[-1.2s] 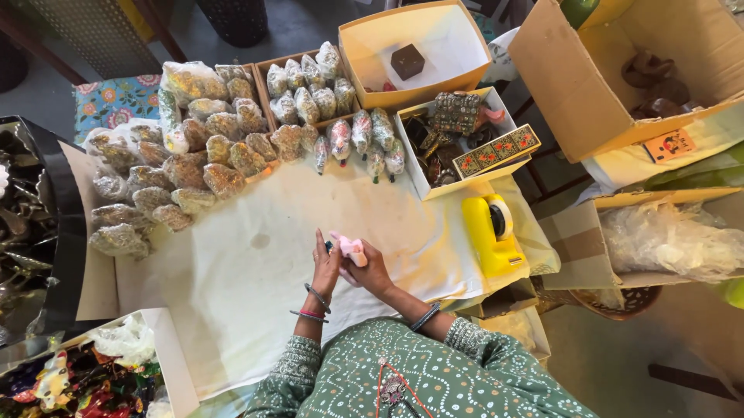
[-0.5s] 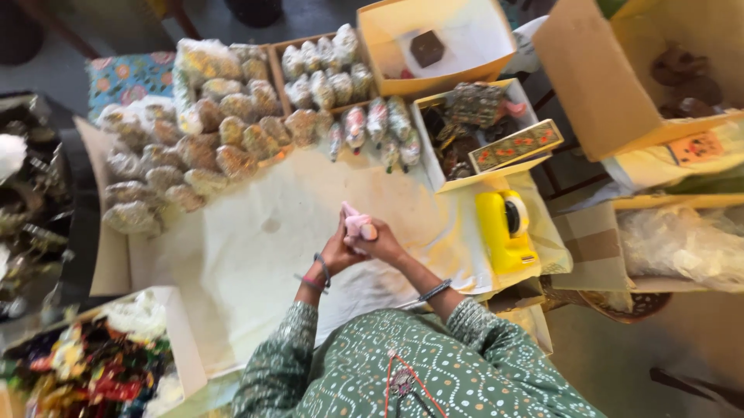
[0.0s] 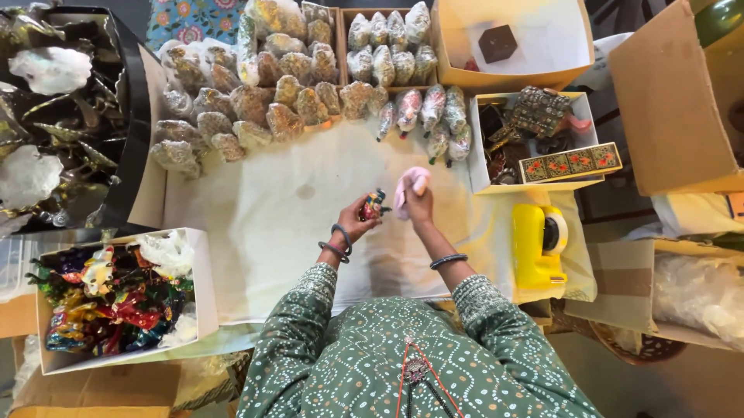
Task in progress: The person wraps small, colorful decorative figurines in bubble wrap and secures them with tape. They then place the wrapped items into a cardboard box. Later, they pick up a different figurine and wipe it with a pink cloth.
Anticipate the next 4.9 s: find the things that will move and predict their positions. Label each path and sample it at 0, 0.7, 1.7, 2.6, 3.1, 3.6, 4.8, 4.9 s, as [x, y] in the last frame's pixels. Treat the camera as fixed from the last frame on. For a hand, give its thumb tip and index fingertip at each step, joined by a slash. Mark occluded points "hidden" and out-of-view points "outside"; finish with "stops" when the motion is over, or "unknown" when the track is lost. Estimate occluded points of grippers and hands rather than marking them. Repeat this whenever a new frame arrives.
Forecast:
colorful painted figurine: [372, 206] [366, 206] [377, 220] [367, 204] [357, 205] [368, 211] [360, 204] [357, 207]
pink cloth: [410, 188] [382, 243] [396, 205] [384, 211] [402, 215] [391, 215] [396, 199] [379, 194]
left hand: [382, 222]/[373, 193] [356, 201]/[364, 194] [367, 203]/[376, 215] [367, 206]/[364, 197] [348, 201]/[352, 202] [364, 209]/[360, 210] [363, 219]/[349, 201] [362, 218]/[349, 200]
right hand: [401, 181]/[402, 190] [382, 251]/[377, 238] [382, 210]/[387, 214] [375, 218]/[389, 190] [400, 217]/[401, 217] [371, 230]/[389, 203] [395, 189]/[400, 185] [378, 195]/[383, 184]

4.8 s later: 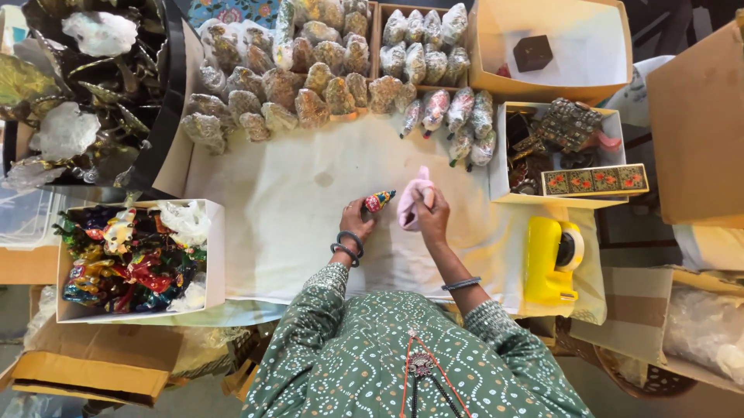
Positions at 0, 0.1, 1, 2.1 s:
pink cloth: [414, 201] [397, 193] [367, 200] [444, 243]
left hand: [377, 217]/[366, 198] [376, 216]/[366, 197] [367, 219]/[360, 205] [374, 202]/[374, 181]
right hand: [414, 191]/[420, 187] [396, 194]/[402, 184] [363, 210]/[360, 192] [450, 251]/[452, 235]

